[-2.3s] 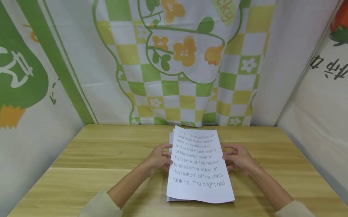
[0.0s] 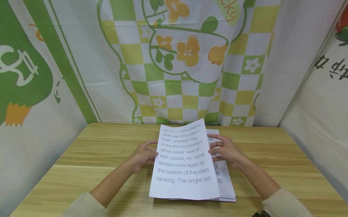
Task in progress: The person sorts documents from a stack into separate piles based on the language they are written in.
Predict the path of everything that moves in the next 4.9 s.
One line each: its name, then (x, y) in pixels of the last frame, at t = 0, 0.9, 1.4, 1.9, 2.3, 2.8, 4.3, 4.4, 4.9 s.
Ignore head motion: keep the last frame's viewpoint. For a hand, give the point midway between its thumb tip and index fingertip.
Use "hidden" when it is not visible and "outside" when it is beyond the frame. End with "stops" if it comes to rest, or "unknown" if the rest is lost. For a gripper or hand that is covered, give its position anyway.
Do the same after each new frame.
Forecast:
white sheet with English text: (183, 157) (171, 156) (163, 157) (157, 158) (152, 158) (146, 159) (139, 160) stops
left hand: (154, 147) (141, 146) (135, 148) (129, 148) (125, 148) (118, 147) (112, 149) stops
right hand: (203, 142) (191, 141) (183, 140) (178, 142) (173, 144) (166, 146) (161, 150) stops

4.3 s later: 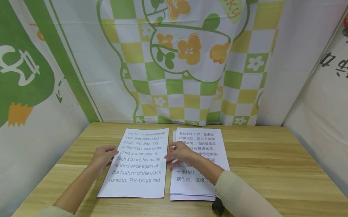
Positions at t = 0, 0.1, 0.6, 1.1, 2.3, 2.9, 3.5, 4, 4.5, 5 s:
left hand: (114, 148) (113, 148) (113, 147) (113, 147) (131, 145) (149, 145) (164, 147) (167, 149) (169, 150) (171, 150)
right hand: (162, 150) (162, 150) (164, 150) (163, 151) (176, 149) (201, 146) (217, 146) (222, 148) stops

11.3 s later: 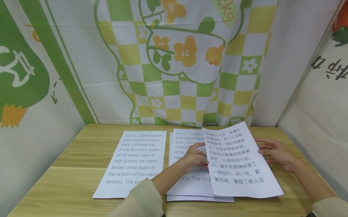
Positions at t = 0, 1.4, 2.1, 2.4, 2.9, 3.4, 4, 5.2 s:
white sheet with Chinese text: (233, 159) (255, 162) stops
left hand: (202, 152) (227, 160) (227, 156) (227, 156) (227, 157) (222, 156) (206, 155) (170, 149)
right hand: (247, 144) (265, 146) (269, 151) (270, 152) (271, 152) (254, 148) (231, 148) (218, 149)

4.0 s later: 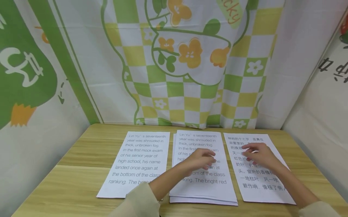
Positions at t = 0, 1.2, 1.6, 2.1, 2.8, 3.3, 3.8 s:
left hand: (210, 157) (174, 150) (173, 151) (172, 151) (171, 149) stops
right hand: (235, 151) (222, 151) stops

